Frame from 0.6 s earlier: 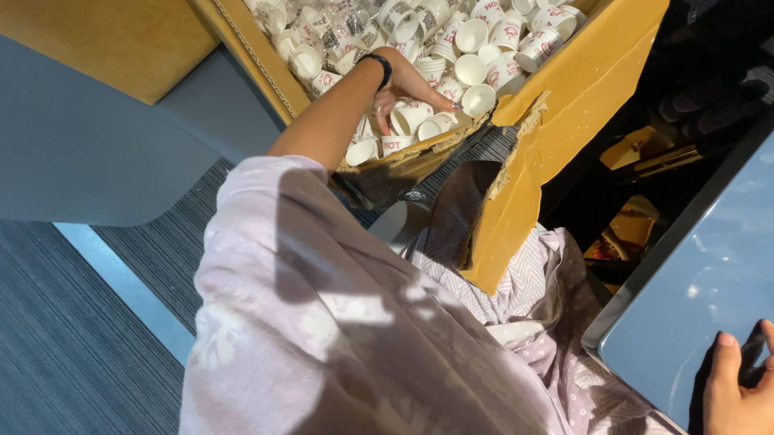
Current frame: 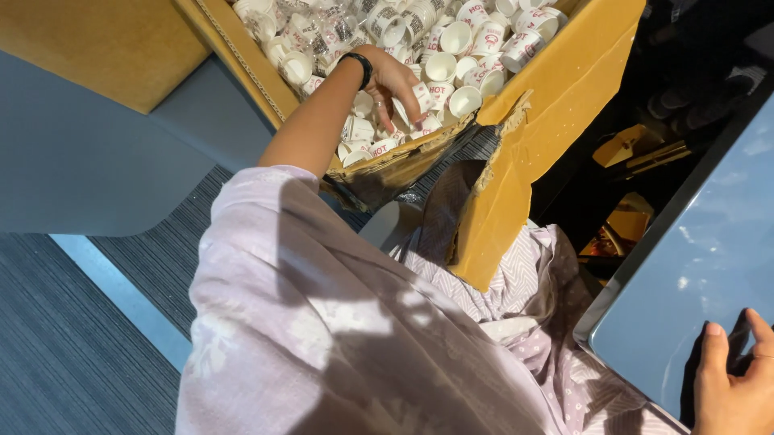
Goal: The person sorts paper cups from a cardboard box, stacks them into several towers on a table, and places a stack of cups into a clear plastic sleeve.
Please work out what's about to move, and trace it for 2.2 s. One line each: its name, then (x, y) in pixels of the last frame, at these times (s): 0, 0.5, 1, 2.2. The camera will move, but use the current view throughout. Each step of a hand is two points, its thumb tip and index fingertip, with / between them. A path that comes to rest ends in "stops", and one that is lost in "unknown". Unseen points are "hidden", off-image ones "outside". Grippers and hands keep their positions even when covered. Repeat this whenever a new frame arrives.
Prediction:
bunch of white paper cups: (418, 100) (453, 38) (476, 11) (591, 312)
left hand: (418, 120)/(416, 121) (446, 40)/(456, 28) outside (566, 301)/(591, 282)
right hand: (710, 329)/(748, 321) (708, 323)/(744, 317) (705, 304)/(736, 298) (658, 326)/(714, 341)

